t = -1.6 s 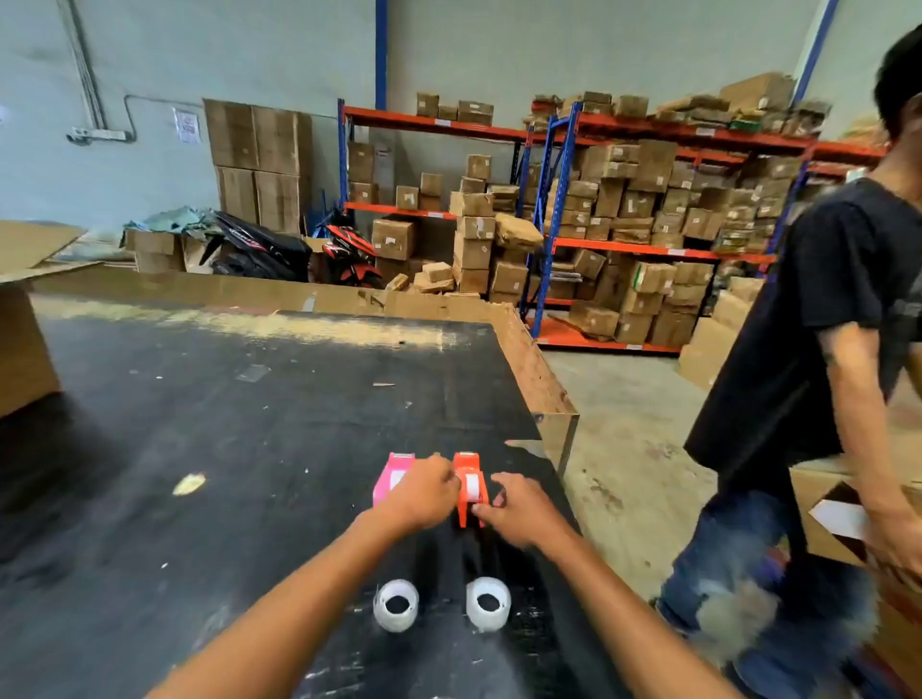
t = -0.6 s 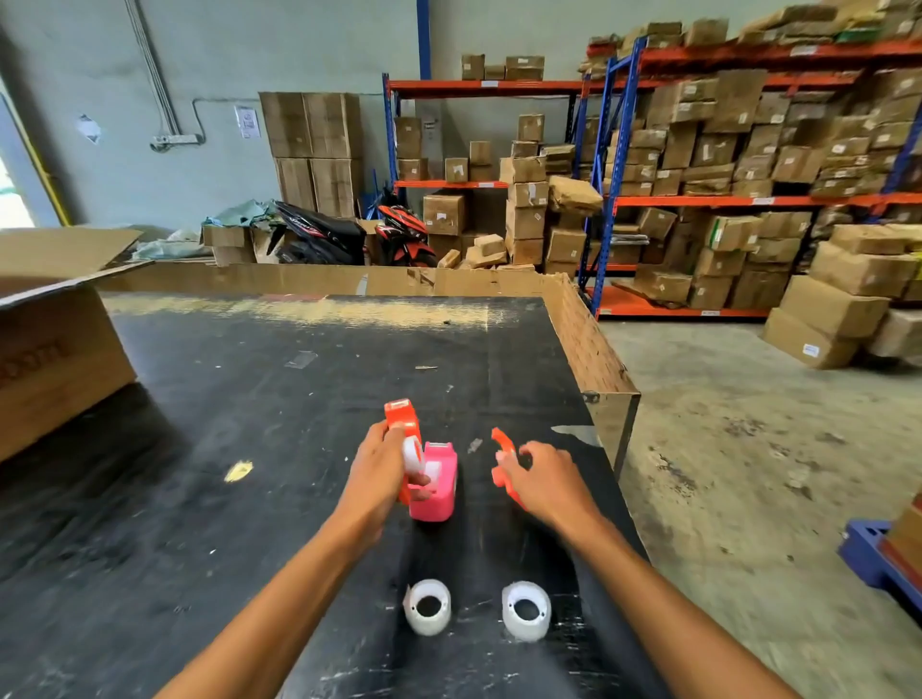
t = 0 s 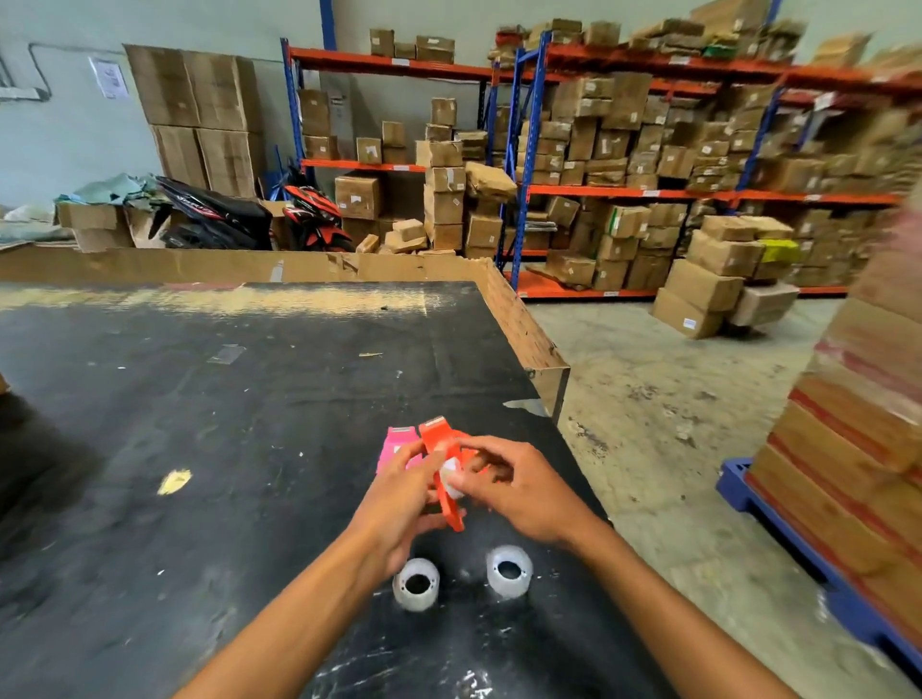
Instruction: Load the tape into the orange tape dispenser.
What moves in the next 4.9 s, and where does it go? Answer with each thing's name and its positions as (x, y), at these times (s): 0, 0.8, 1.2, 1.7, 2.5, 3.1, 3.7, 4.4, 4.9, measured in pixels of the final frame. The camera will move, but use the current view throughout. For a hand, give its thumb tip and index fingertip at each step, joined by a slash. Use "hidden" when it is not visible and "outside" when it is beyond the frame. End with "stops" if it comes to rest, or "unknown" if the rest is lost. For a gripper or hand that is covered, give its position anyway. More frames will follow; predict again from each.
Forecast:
orange tape dispenser body: (442, 468) (437, 493) (424, 484) (420, 484) (468, 488) (475, 483) (470, 475) (458, 481) (458, 458)
orange dispenser side cover: (483, 470) (483, 470) (483, 470) (481, 461) (517, 481) (515, 488) (506, 482) (485, 489) (490, 473)
thin white tape roll: (452, 477) hidden hidden (584, 579) stops
clear tape roll: (509, 571) (501, 561) (443, 492) (428, 494) (467, 498) (477, 501) (467, 489) (453, 495) (464, 464)
left hand: (454, 447)/(464, 441) (442, 465)/(454, 457) (431, 459)/(440, 434) (417, 462)/(427, 448) (453, 461)/(467, 439) (459, 457)/(462, 430) (446, 443)/(451, 414) (440, 435)/(455, 418) (432, 405)/(448, 371)
right hand: (443, 475)/(436, 451) (487, 576)/(487, 518) (447, 499)/(447, 465) (467, 442)/(487, 456) (493, 482)/(479, 457) (492, 494)/(483, 459) (485, 479)/(477, 456) (479, 462)/(463, 492) (476, 451)/(457, 428)

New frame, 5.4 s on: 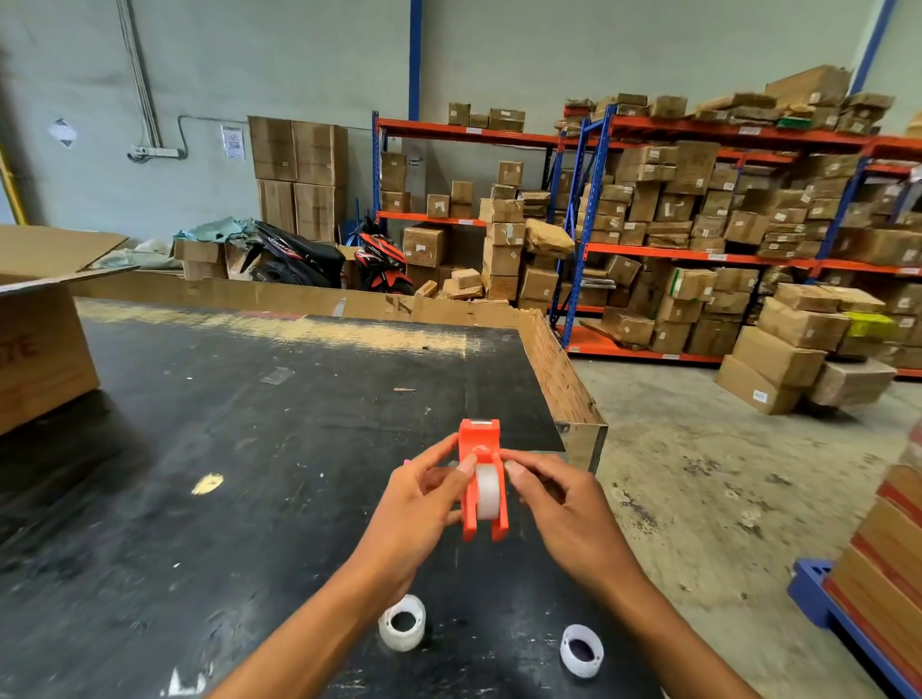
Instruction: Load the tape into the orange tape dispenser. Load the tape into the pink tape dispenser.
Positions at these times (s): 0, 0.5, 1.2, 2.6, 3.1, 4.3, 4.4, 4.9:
orange tape dispenser body: (480, 476) (471, 486) (475, 518) (491, 496) stops
orange dispenser side cover: (500, 487) (492, 499) (495, 531) (507, 503) stops
clear tape roll: (487, 491) (482, 499) (480, 544) (497, 497) stops
thin white tape roll: hidden hidden hidden (410, 489) (410, 489) (427, 497) (421, 506) (457, 537)
small clear tape spindle: hidden hidden hidden hidden hidden (420, 495) (411, 503) (441, 535)
left hand: (478, 462)/(483, 432) (464, 473)/(462, 439) (463, 510)/(468, 456) (492, 488)/(504, 504) (461, 487)/(482, 481) (408, 482)/(420, 489) (415, 489)/(414, 527) (440, 527)/(456, 532)
right hand: (504, 465)/(486, 445) (470, 518)/(465, 461) (489, 442)/(479, 441) (503, 487)/(509, 506) (508, 458)/(503, 483) (407, 509)/(412, 491) (391, 520)/(398, 491) (444, 548)/(452, 495)

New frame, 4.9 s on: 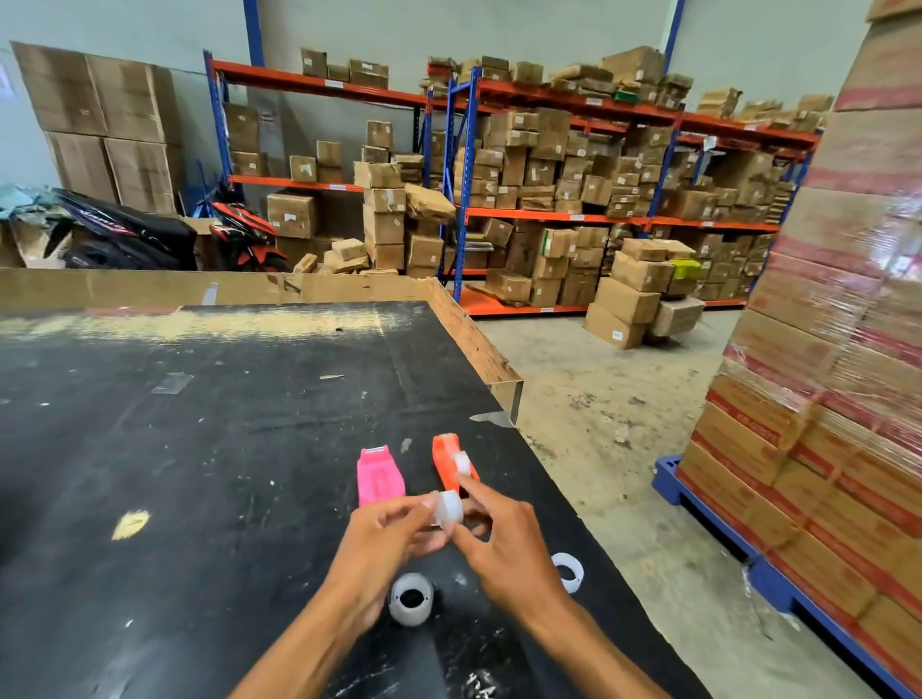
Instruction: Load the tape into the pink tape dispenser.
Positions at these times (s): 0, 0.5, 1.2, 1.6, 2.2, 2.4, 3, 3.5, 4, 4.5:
clear tape roll: (411, 598) (411, 598) (412, 597) (374, 552) (381, 532) (382, 516) (387, 464) (381, 475) stops
thin white tape roll: (448, 509) (466, 534) (490, 596) stops
small clear tape spindle: (439, 510) (460, 534) (401, 553) (353, 564) (380, 532) (381, 516) (385, 466) hidden hidden hidden
left hand: (437, 503)/(453, 504) (456, 530)/(467, 526) (396, 548)/(394, 539) (346, 562)/(354, 548) (364, 530)/(389, 527) (367, 507)/(394, 518) (370, 495)/(378, 469) (379, 493)/(375, 471) (378, 493)/(380, 471) (377, 494)/(370, 472)
right hand: (445, 521)/(441, 472) (471, 552)/(458, 526) (420, 604)/(419, 562) (372, 572)/(369, 518) (369, 550)/(370, 517) (371, 527)/(367, 516) (387, 453)/(389, 461) (376, 464)/(384, 490) (378, 477)/(376, 455) (369, 442)/(373, 443)

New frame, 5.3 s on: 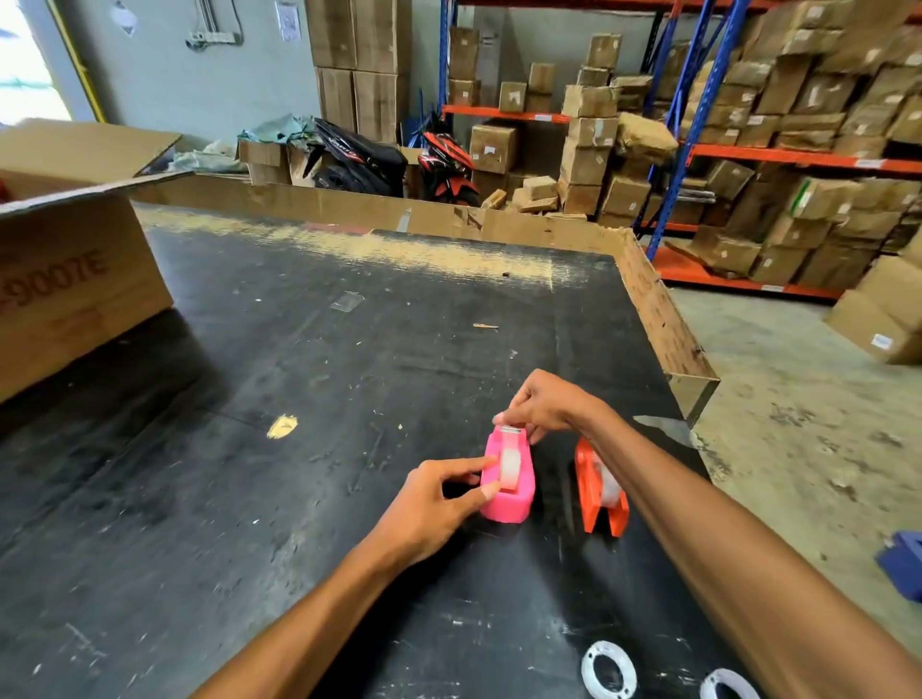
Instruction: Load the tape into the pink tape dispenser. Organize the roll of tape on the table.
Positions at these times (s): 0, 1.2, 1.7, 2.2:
thin white tape roll: (729, 690) outside (460, 530) (445, 487)
thin white tape roll: (608, 672) (604, 666) (387, 501) (384, 479)
left hand: (495, 486)/(497, 456) outside/(625, 673) (390, 521)/(403, 500) (380, 490)/(397, 451)
right hand: (502, 422)/(505, 430) outside/(698, 681) (434, 548)/(447, 516) (427, 493)/(435, 468)

